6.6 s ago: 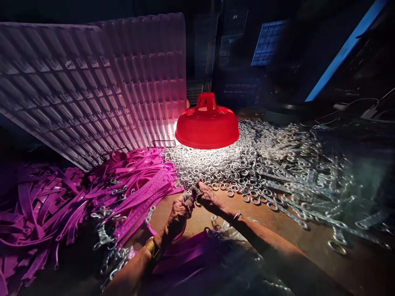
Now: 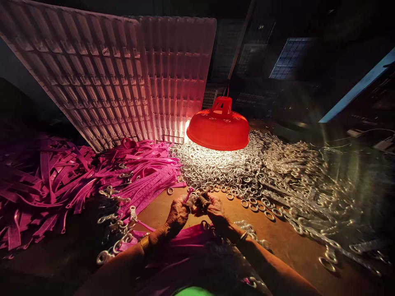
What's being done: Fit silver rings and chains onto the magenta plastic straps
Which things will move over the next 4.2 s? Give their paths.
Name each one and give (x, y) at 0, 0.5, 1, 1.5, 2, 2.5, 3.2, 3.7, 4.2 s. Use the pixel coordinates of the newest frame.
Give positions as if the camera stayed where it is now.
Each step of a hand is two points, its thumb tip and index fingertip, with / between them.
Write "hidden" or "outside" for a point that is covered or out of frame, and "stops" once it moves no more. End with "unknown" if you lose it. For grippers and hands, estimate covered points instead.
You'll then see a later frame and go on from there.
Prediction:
magenta plastic strap: (187, 198) (187, 197) (180, 202) (191, 195) (192, 205) (192, 215) (202, 230) (203, 257) (188, 234)
silver chain with ring: (197, 200) (198, 197) (192, 193) hidden hidden hidden hidden hidden hidden
silver ring: hidden hidden hidden (213, 178) (207, 184) (202, 190) (207, 226) (207, 255) (212, 230)
left hand: (197, 197)/(196, 207) (199, 198)/(194, 202) (191, 196)/(188, 200) (193, 187)/(193, 194) (198, 190)/(195, 193) (203, 195)/(196, 203) (211, 230)/(201, 245) (213, 262)/(204, 286) (176, 223)/(163, 235)
right hand: (197, 200)/(195, 200) (196, 199)/(195, 199) (196, 199)/(196, 199) (211, 174)/(213, 174) unknown

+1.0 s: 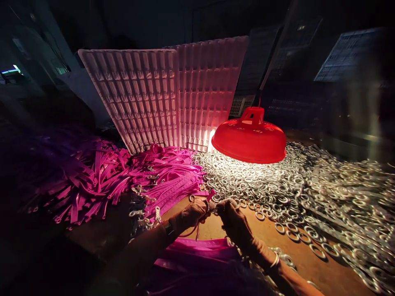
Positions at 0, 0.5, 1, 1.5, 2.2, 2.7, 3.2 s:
magenta plastic strap: (202, 210) (215, 206) (216, 216) (216, 226) (228, 244) (228, 274) (212, 245)
silver ring: hidden (240, 190) (234, 196) (228, 202) (233, 242) (233, 274) (239, 247)
left hand: (214, 207)/(212, 210) (217, 197)/(217, 205) (223, 202)/(219, 204) (229, 207)/(221, 215) (239, 245)/(227, 260) (242, 281)/outside (199, 230)/(187, 239)
right hand: (220, 210)/(220, 211) (238, 186)/(240, 187) unknown

